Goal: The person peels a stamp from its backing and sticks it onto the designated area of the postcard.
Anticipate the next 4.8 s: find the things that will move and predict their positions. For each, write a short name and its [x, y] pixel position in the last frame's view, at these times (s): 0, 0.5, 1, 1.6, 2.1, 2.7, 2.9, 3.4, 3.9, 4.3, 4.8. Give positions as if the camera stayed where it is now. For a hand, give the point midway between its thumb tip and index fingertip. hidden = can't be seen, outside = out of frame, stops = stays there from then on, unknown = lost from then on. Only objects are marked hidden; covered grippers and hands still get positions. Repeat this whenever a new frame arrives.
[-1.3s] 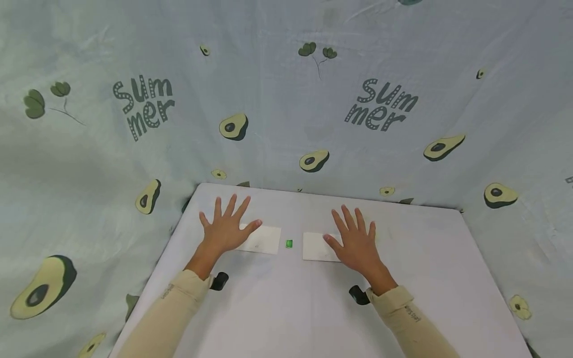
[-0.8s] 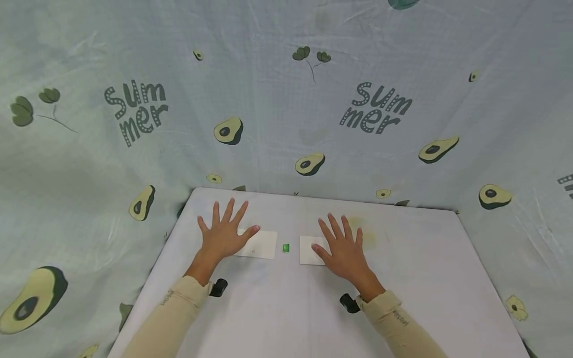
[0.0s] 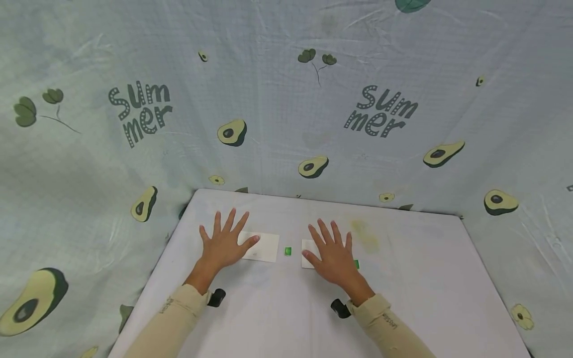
right hand: [303, 239] [297, 238] [294, 238] [291, 240] [290, 242] unknown

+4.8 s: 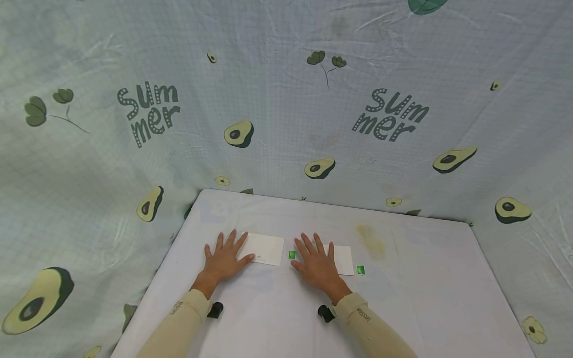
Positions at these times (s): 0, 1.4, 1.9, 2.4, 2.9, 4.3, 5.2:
green postage stamp: [293, 255] [293, 255] [293, 255] [293, 255] [292, 254] [299, 238] [294, 241]

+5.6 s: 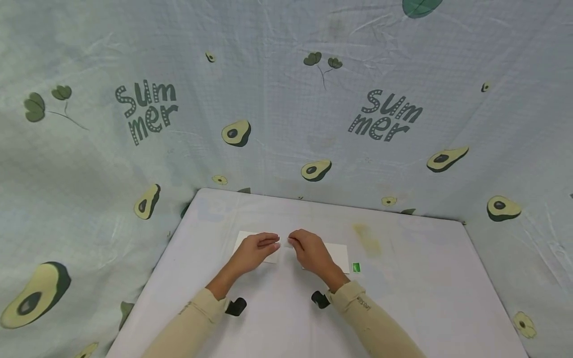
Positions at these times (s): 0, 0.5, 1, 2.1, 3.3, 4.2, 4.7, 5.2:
right hand: [285, 241] [282, 243] [284, 240] [281, 244] [285, 239] [293, 233] [297, 231] [298, 232]

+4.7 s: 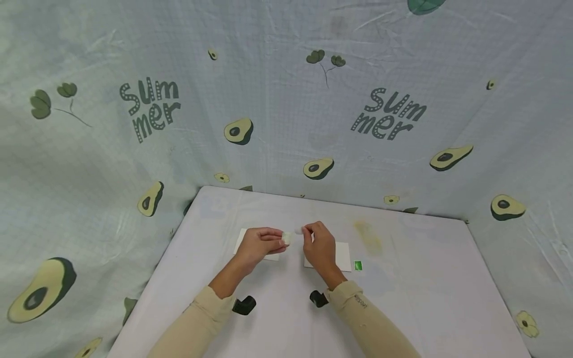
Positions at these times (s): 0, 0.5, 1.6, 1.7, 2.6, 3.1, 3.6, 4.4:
translucent stamp backing: [299, 231] [300, 232] [302, 245] [302, 247] [305, 272] [307, 289] stops
right hand: [299, 229] [300, 230] [302, 243] [302, 246] [306, 274] [306, 275] [296, 256] [286, 243]

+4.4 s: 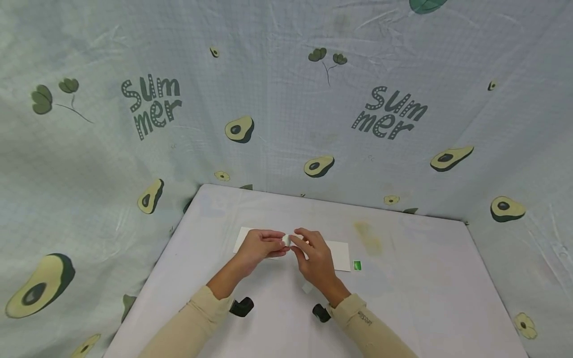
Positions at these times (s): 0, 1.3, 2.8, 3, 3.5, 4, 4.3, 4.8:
left hand: [281, 239] [285, 245] [255, 241] [247, 239] stops

